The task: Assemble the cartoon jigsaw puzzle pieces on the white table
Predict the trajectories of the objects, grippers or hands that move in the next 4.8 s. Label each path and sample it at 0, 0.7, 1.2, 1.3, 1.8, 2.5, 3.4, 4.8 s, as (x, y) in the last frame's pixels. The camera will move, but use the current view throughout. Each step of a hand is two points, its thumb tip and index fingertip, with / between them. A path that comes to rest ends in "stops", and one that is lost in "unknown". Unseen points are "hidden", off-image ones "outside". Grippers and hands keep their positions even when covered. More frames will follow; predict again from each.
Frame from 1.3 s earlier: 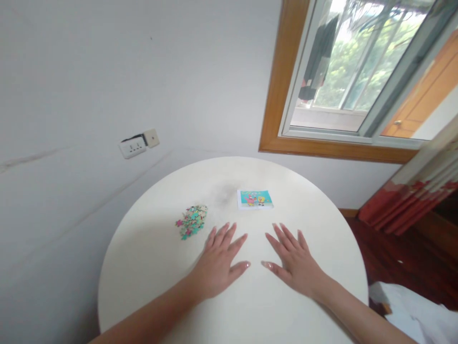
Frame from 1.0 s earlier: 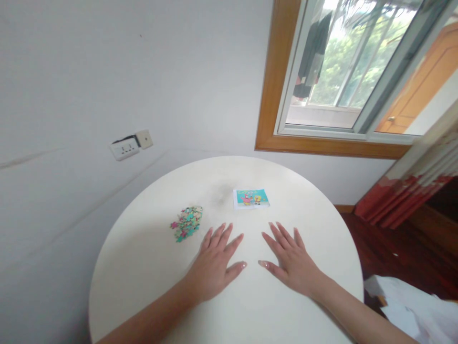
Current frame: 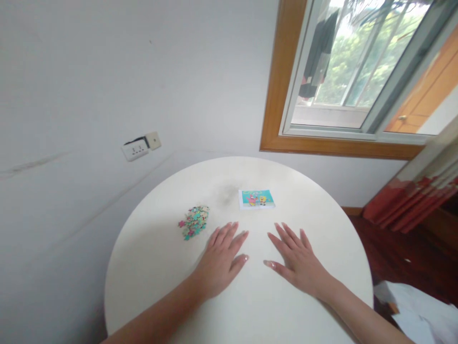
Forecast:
pile of jigsaw puzzle pieces: (195, 222) (197, 225) (226, 235) (239, 240) (249, 248) stops
turquoise puzzle piece: hidden hidden hidden hidden (268, 233) (279, 214) stops
left hand: (246, 259)/(249, 235) (204, 206)/(208, 201) (236, 226)/(239, 218) (247, 232)/(251, 224) (252, 226)/(253, 215) (248, 227)/(256, 224) (246, 226)/(254, 222) (247, 248)/(252, 241)
right hand: (273, 264)/(270, 234) (274, 208)/(268, 207) (278, 209)/(272, 208) (276, 210)/(270, 210) (272, 241)/(266, 235) (284, 216)/(283, 219) (264, 237)/(256, 233) (264, 230)/(263, 234)

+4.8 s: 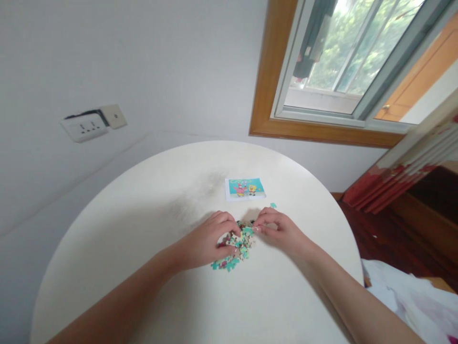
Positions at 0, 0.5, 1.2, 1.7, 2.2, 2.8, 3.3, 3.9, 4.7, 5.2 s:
turquoise puzzle piece: (252, 227) (259, 219) (248, 241) (279, 202) (280, 205) stops
turquoise puzzle piece: hidden hidden hidden hidden hidden hidden (241, 237) (253, 225) (280, 209) (278, 209)
left hand: (233, 247)/(239, 239) (230, 243)/(239, 237) (231, 239)/(237, 236) (232, 239)/(238, 235) (223, 225)/(228, 224) (214, 248)/(222, 236) (218, 247)/(226, 240) (221, 244)/(223, 240) (223, 243)/(224, 240) (219, 243)/(226, 239)
right hand: (254, 228)/(253, 231) (265, 217)/(266, 222) (247, 243)/(250, 243) (284, 201)/(284, 205) (283, 199)/(284, 201) (255, 233)/(242, 225) (243, 242)/(236, 236) (252, 222)/(252, 223) (285, 210)/(281, 210) (257, 237)/(250, 235)

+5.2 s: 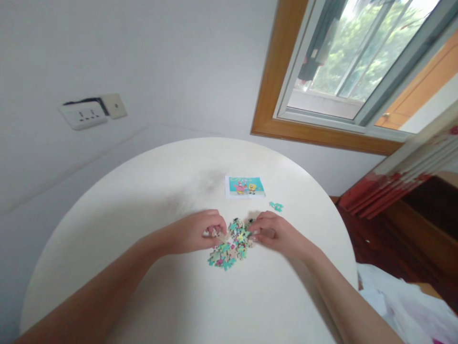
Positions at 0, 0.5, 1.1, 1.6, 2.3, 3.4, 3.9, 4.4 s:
pale green puzzle piece: hidden hidden hidden hidden (253, 236) (285, 208) stops
right hand: (256, 236)/(250, 233) (252, 242)/(245, 235) (253, 242)/(243, 234) (254, 241)/(245, 237) (255, 238)/(250, 239) (287, 209)/(281, 210) (289, 213)/(286, 212) (258, 254)/(255, 242)

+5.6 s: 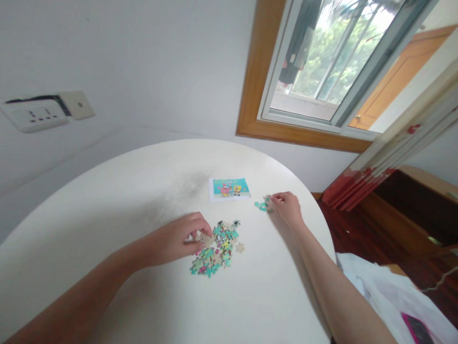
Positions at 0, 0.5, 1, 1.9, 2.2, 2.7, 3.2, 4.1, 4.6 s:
pale green puzzle piece: (240, 247) (240, 247) (239, 245) (256, 197) stops
left hand: (200, 245)/(208, 239) (200, 245)/(208, 240) (200, 245)/(208, 240) (201, 244)/(208, 239) (200, 244)/(208, 240) (196, 245)/(208, 241) (197, 246)/(209, 241) (203, 241)/(208, 240) (211, 236)/(221, 239)
right hand: (272, 197)/(271, 200) (256, 221)/(251, 218) (245, 251)/(240, 246) (262, 198)/(258, 199) (265, 199)/(260, 198) (231, 247)/(225, 240) (233, 248)/(227, 245) (227, 270)/(231, 261) (223, 261)/(228, 261)

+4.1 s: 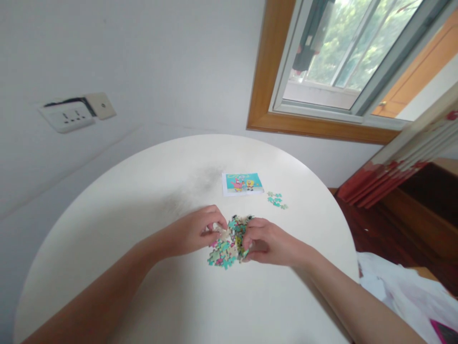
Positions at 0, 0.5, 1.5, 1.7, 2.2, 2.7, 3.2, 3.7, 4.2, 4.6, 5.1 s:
pale green puzzle piece: (245, 254) (243, 252) (267, 196) stops
turquoise puzzle piece: hidden hidden hidden hidden hidden hidden (247, 222) (257, 212) (287, 195) (287, 197) (287, 200)
left hand: (219, 233)/(224, 232) (227, 229)/(236, 232) (232, 223)/(239, 222) (231, 223)/(239, 222) (235, 231)/(246, 218) (236, 231)/(244, 219) (235, 231)/(244, 221) (235, 231)/(244, 221) (235, 230)/(245, 221) (235, 230)/(244, 221) (235, 230)/(244, 215)
right hand: (244, 261)/(247, 253) (240, 253)/(244, 253) (273, 196)/(269, 194) (270, 199)/(267, 196) (255, 223)/(247, 216) (252, 225)/(248, 220) (248, 226)/(246, 222) (259, 213)/(259, 214) (290, 198)/(288, 200) (268, 209)/(261, 207) (248, 222)/(242, 219)

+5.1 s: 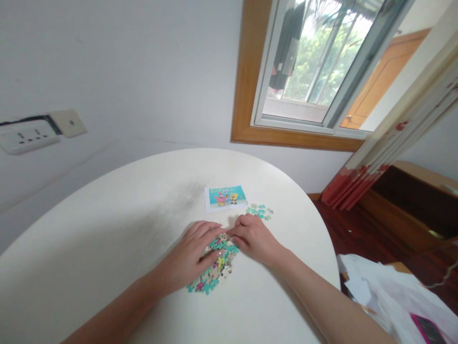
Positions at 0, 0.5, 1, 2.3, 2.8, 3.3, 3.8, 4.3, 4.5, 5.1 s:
turquoise puzzle piece: (228, 235) (249, 210) (244, 211) stops
black and cream puzzle piece: (234, 236) (234, 236) (234, 236) (249, 216) (249, 216) (249, 216) hidden hidden hidden hidden
turquoise puzzle piece: hidden hidden hidden hidden hidden (213, 242) (234, 225) (253, 220) stops
left hand: (218, 250)/(227, 233) (217, 249)/(225, 227) (218, 249)/(225, 228) (218, 250)/(226, 229) (208, 234)/(216, 226) (200, 253)/(203, 242) (198, 255)/(204, 244) (201, 253)/(205, 244) (203, 253)/(206, 244) (204, 246)/(205, 242)
right hand: (232, 238)/(226, 236) (253, 209)/(251, 211) (250, 211)/(246, 209) (252, 217)/(254, 215) (243, 228)/(236, 227) (217, 245)/(211, 238) (236, 222)/(235, 225) (258, 220)/(254, 217) (258, 221)/(254, 218) (228, 252)/(222, 245)

